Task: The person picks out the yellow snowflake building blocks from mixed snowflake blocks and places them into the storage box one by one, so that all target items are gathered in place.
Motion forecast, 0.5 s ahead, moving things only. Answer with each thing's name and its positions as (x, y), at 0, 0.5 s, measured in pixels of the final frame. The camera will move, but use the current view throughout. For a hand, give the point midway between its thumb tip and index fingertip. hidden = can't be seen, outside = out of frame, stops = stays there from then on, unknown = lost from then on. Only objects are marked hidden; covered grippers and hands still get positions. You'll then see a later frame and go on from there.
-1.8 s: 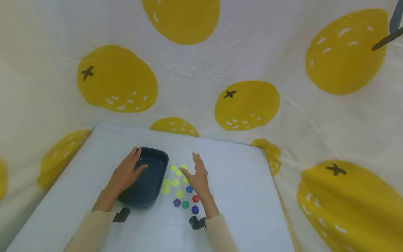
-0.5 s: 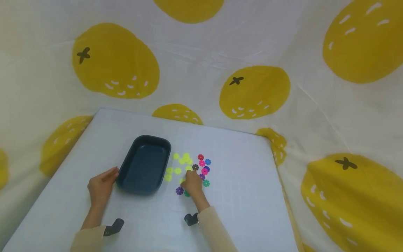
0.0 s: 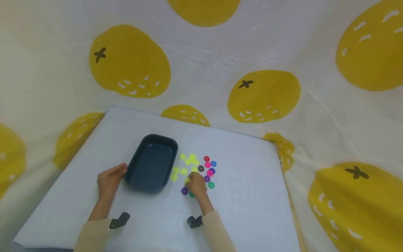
yellow snowflake block: (187, 181) (178, 168)
right hand: (186, 183) (178, 167)

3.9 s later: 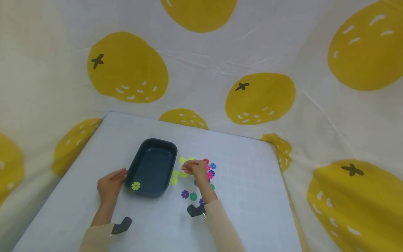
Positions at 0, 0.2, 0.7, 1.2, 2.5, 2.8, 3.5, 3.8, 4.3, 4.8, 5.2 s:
yellow snowflake block: (194, 173) (194, 173) (194, 173) (194, 173) (193, 166) (191, 162) (170, 155) (158, 159) (144, 171) (139, 175) (136, 177)
right hand: (183, 164) (195, 166) (197, 173) (193, 173) (195, 166) (192, 162) (171, 155) (158, 159) (144, 170) (138, 175) (137, 176)

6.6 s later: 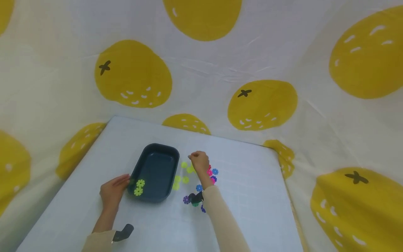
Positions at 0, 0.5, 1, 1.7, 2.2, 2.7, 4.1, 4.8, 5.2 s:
yellow snowflake block: (194, 167) (194, 167) (194, 166) (197, 161) (183, 153) (160, 156) (144, 174) stops
right hand: (188, 157) (194, 169) (194, 168) (198, 162) (183, 153) (158, 157) (144, 174) (148, 174) (159, 162)

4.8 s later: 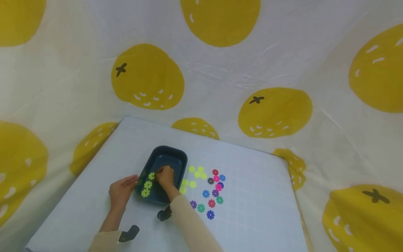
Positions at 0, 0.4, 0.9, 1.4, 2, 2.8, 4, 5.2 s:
yellow snowflake block: (203, 176) (203, 176) (203, 176) (203, 176) (204, 175) (207, 165) (161, 161) (155, 169)
right hand: (156, 176) (167, 165) (203, 164) (205, 176) (205, 177) (208, 164) (161, 160) (157, 171)

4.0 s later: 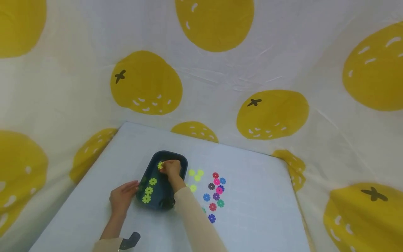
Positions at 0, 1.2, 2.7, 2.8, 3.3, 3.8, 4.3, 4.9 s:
yellow snowflake block: (161, 165) (155, 173) stops
yellow snowflake block: (200, 172) (200, 172) (200, 172) (200, 172) (202, 171) (207, 171) (200, 161) (181, 156)
right hand: (161, 164) (157, 176) (200, 174) (200, 174) (202, 173) (208, 172) (202, 160) (181, 155)

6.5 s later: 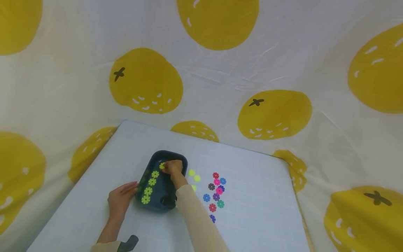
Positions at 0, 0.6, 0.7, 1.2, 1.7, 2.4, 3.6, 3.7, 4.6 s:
right hand: (163, 165) (160, 166) (159, 166) (162, 163) (163, 162) (170, 157) (197, 166) (197, 167) (191, 172)

